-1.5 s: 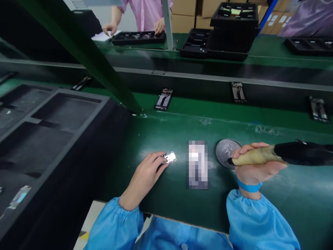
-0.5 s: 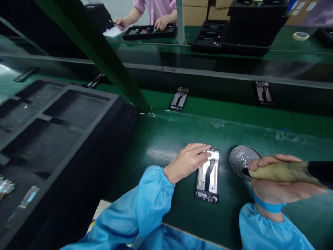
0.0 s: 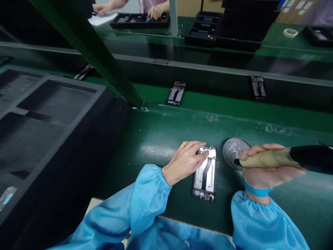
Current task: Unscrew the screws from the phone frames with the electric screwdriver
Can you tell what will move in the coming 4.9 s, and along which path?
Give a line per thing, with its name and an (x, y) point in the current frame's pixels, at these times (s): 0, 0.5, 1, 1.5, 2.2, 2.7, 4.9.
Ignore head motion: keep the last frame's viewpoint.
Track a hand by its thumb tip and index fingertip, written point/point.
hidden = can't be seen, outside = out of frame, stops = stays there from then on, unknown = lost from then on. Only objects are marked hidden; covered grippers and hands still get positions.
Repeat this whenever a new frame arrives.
electric screwdriver with taped grip: (286, 158) (274, 156) (262, 155) (285, 152) (250, 154) (241, 157) hidden
phone frame with black flex cable: (205, 173) (209, 184) stops
small silver circuit board: (209, 153) (213, 162) (212, 163) (212, 162) (210, 163) (208, 162) (208, 161)
left hand: (205, 160)/(208, 155) (211, 168)/(213, 162) (211, 168)/(214, 162) (209, 167)/(213, 162) (201, 168)/(204, 164) (201, 168)/(204, 164) (207, 185)/(205, 179)

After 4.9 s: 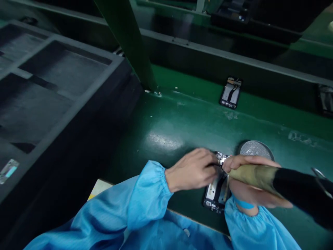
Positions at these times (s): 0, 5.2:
phone frame with black flex cable: (217, 183) (252, 90)
phone frame with black flex cable: (231, 92) (212, 165)
small silver circuit board: (222, 160) (252, 79)
left hand: (219, 185)/(216, 178) (205, 145)/(211, 142)

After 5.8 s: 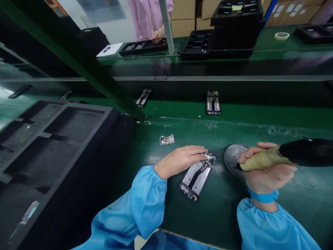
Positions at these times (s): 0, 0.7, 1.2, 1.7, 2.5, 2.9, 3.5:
electric screwdriver with taped grip: (281, 155) (281, 154) (285, 154) (272, 169) (276, 168) (295, 159) hidden
phone frame with black flex cable: (198, 176) (197, 175) (208, 189) (213, 195) stops
small silver circuit board: (208, 160) (208, 159) (213, 167) (217, 171) (217, 171) stops
left hand: (200, 160)/(209, 158) (200, 160)/(210, 157) (209, 172)/(212, 167) (215, 177)/(217, 171) (215, 177)/(217, 171) (213, 176)/(216, 171) (207, 177)/(210, 172)
right hand: (297, 168)/(259, 146) (298, 167)/(260, 146) (296, 168)/(258, 147) (316, 190)/(261, 152) (306, 185)/(258, 152) (325, 173)/(270, 148) unknown

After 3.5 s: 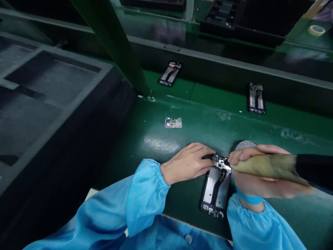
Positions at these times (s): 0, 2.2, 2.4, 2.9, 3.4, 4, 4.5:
electric screwdriver with taped grip: hidden (266, 177) (262, 178) (323, 176) (317, 167) (286, 168) (278, 166)
phone frame with black flex cable: (216, 187) (212, 187) (211, 185) (218, 184) (244, 97) (273, 88) (273, 88)
phone frame with black flex cable: (170, 74) (170, 74) (170, 74) (170, 74) (170, 74) (205, 94) (204, 154)
small silver circuit board: (221, 164) (216, 162) (215, 162) (220, 162) (247, 86) (273, 76) (273, 76)
left hand: (213, 169)/(215, 164) (213, 168)/(214, 164) (213, 167)/(214, 164) (217, 217)/(221, 197) (221, 121)/(227, 113) (202, 109)/(206, 101) (183, 145)/(186, 141)

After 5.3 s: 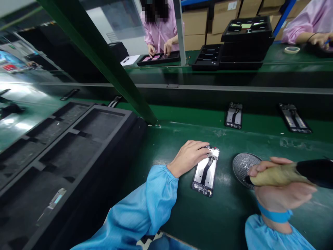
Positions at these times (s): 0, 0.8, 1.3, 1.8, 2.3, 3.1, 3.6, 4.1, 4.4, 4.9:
electric screwdriver with taped grip: (294, 173) (292, 173) (291, 173) (292, 174) (291, 173) (295, 173) (294, 173) (297, 171) (299, 173) (282, 173)
phone frame with black flex cable: (206, 171) (206, 172) (206, 173) (205, 174) (205, 174) (206, 173) (205, 174) (207, 174) (219, 203) (221, 204)
small silver circuit board: (211, 152) (210, 154) (210, 156) (211, 156) (211, 157) (210, 157) (211, 156) (213, 156) (223, 179) (225, 180)
left hand: (208, 156)/(209, 153) (210, 161)/(210, 152) (209, 162)/(211, 153) (208, 163)/(213, 155) (208, 162)/(213, 154) (206, 163)/(209, 151) (208, 159)/(212, 153) (209, 162)/(214, 155) (219, 183)/(221, 177) (222, 186)/(224, 180)
right hand: (317, 193)/(272, 161) (328, 201)/(272, 161) (315, 190)/(273, 160) (318, 193)/(272, 161) (330, 200)/(273, 161) (315, 190)/(272, 160) (324, 196)/(271, 160) (315, 189)/(271, 160) (316, 187)/(272, 162) (319, 194)/(264, 159)

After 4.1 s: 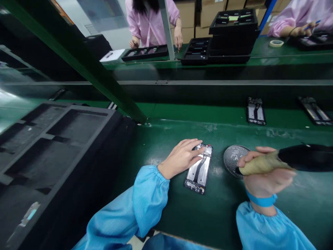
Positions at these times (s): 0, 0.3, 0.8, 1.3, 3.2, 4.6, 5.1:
electric screwdriver with taped grip: (281, 160) (283, 161) (267, 163) (264, 162) (243, 163) (293, 154) (235, 165)
phone frame with black flex cable: (199, 169) (211, 196) (214, 198) (214, 198) (212, 198) (212, 189) (211, 190)
small silver circuit board: (204, 151) (215, 172) (217, 174) (217, 174) (213, 174) (212, 167) (210, 167)
left hand: (201, 157)/(205, 150) (211, 177)/(213, 171) (214, 179)/(216, 173) (214, 179)/(215, 174) (206, 179)/(208, 175) (207, 171)/(210, 163) (202, 168)/(208, 165)
right hand: (297, 175)/(259, 151) (298, 173)/(259, 153) (300, 180)/(252, 150) (288, 174)/(244, 150) (270, 173)/(225, 151) (316, 170)/(267, 148) (248, 171)/(217, 156)

